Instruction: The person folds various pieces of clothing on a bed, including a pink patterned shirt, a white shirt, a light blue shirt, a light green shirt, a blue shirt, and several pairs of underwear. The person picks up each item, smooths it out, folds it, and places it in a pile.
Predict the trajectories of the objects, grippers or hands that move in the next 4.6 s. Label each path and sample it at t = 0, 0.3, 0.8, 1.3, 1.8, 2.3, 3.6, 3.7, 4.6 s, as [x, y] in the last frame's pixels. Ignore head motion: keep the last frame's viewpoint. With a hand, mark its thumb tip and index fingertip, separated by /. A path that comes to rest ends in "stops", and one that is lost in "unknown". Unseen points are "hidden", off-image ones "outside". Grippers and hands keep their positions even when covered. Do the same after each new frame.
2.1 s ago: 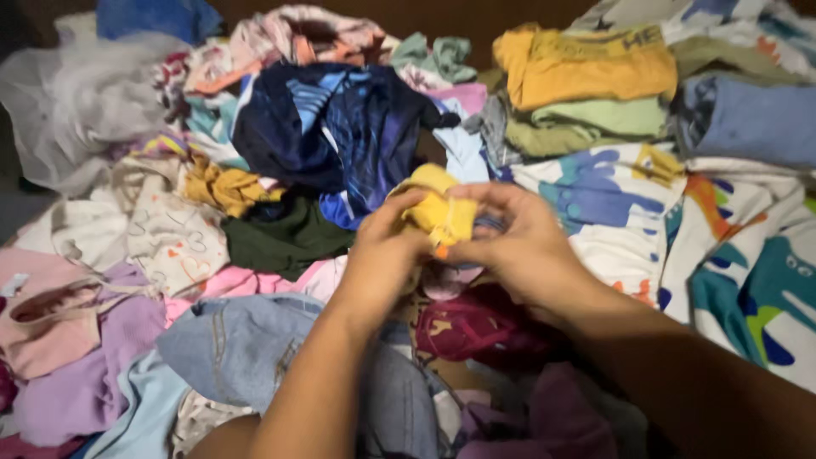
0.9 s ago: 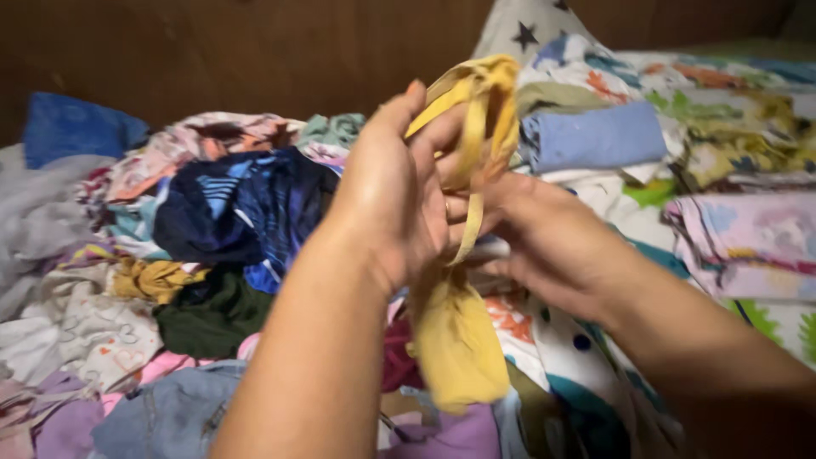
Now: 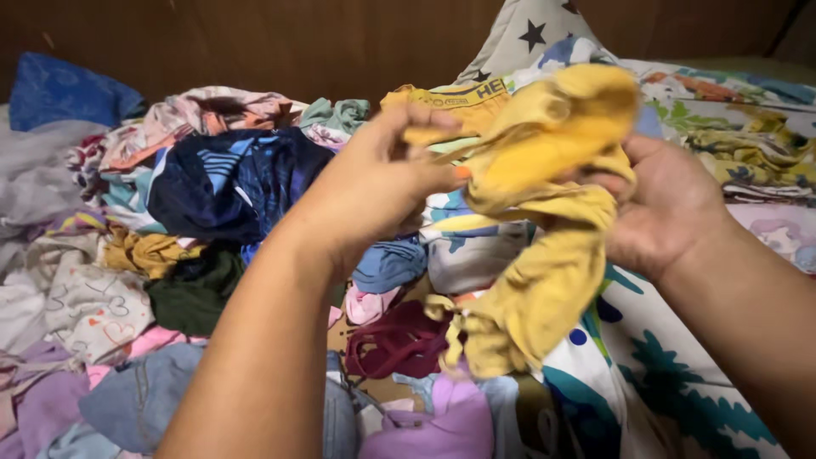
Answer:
yellow bra: [542, 204] [506, 252] [476, 228] [448, 247] [392, 227] [428, 244] [453, 261] [458, 280] [577, 251]
left hand: [468, 178]/[462, 132] [412, 203]/[403, 181] [377, 81]/[455, 117] [455, 55]/[481, 77] [423, 93]/[430, 129] [441, 44]/[443, 109] [260, 234]/[323, 226] [271, 241]/[321, 246] [486, 321]/[454, 284]
right hand: [607, 149]/[561, 155] [544, 167]/[502, 180] [541, 118]/[524, 106] [478, 194]/[467, 193] [558, 104]/[541, 107] [500, 118]/[464, 124] [610, 208]/[601, 209] [604, 219]/[584, 237] [692, 140]/[683, 129]

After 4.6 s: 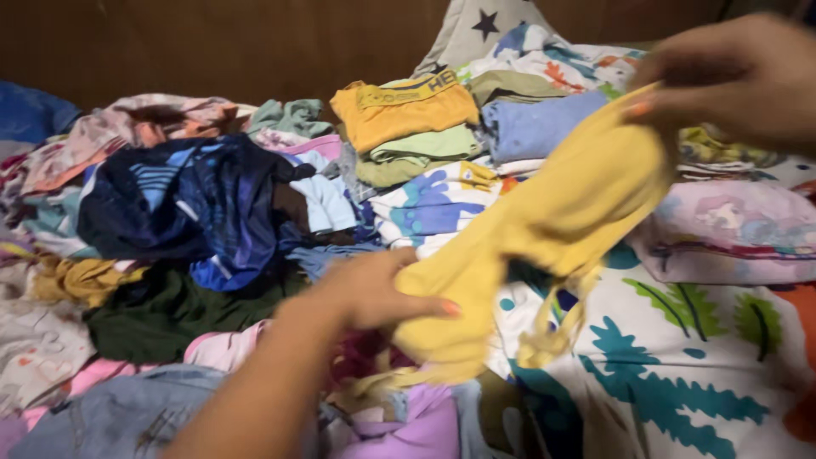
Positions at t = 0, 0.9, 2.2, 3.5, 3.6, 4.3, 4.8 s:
yellow bra: [529, 236] [522, 170] hidden [521, 67] stops
light pink garment with pink trim: [229, 348] [229, 348] [229, 348] [313, 327] [327, 282] [475, 206] [483, 272]
blue denim shorts: [127, 414] [127, 414] [127, 414] [127, 414] [141, 386] [209, 371] [209, 371]
left hand: [448, 314]/[416, 277] [425, 88]/[467, 90] [517, 44]/[511, 28] [284, 332]/[272, 336] [287, 269]/[291, 277] [420, 212]/[412, 210] [440, 210]/[420, 200]
right hand: [640, 111]/[631, 100] [522, 6]/[503, 42] unknown

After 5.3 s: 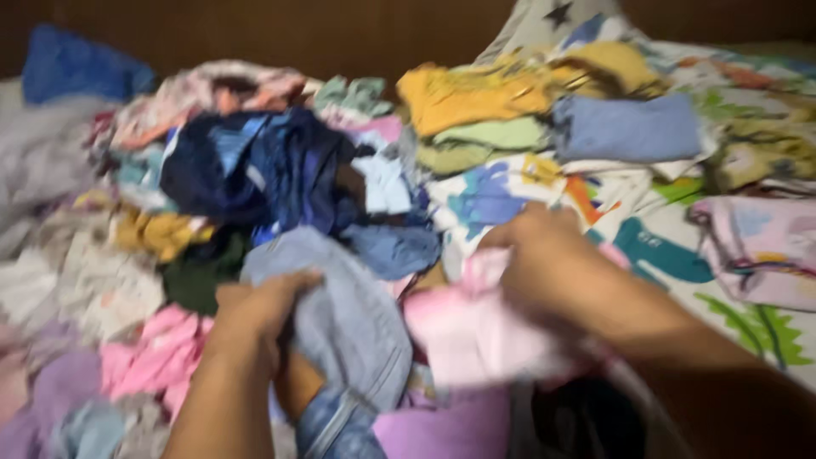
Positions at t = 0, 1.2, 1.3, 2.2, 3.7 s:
light pink garment with pink trim: [485, 325] [577, 337] stops
blue denim shorts: [338, 331] [443, 278] [426, 288] [400, 109] [483, 193]
left hand: [312, 270]/[264, 284] [236, 271]/[220, 226] [219, 277]/[185, 249] [96, 56]/[123, 54] outside
right hand: [491, 271]/[472, 236] [582, 141]/[580, 116] [570, 174]/[557, 134] outside [511, 46]/[520, 1]

